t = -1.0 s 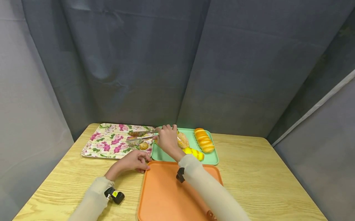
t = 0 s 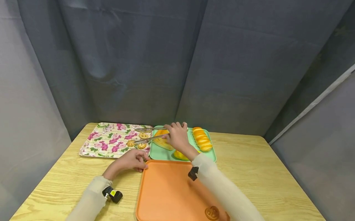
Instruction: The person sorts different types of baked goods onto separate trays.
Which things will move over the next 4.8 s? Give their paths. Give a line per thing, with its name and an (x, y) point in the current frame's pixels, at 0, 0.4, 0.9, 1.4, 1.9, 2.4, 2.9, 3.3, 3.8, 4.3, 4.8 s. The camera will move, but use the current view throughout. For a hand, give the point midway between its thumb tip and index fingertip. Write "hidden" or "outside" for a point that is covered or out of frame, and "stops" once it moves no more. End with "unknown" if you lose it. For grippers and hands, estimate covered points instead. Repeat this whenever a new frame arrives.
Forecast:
metal tongs: (154, 133) (174, 143) (214, 168) (222, 188) (211, 185) (206, 176) (205, 175) (205, 185) (200, 180) (197, 175) (192, 166)
brown pretzel-shaped cookie: (212, 213) (212, 213) (212, 213) (212, 213) (196, 206) (191, 195) (193, 203) (193, 203) (187, 195) (184, 189) (178, 174)
right hand: (170, 129) (189, 140) (226, 160) (234, 175) (223, 173) (221, 168) (219, 166) (217, 175) (213, 171) (212, 167) (208, 159)

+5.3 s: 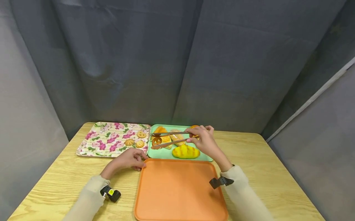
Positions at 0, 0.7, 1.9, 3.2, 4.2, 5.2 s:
metal tongs: (173, 138) (150, 123) (144, 129) (145, 130) (194, 122) (223, 135)
brown pretzel-shaped cookie: (157, 141) (136, 121) (132, 131) (131, 135) stops
right hand: (190, 136) (167, 122) (157, 129) (159, 130) (206, 129) (234, 143)

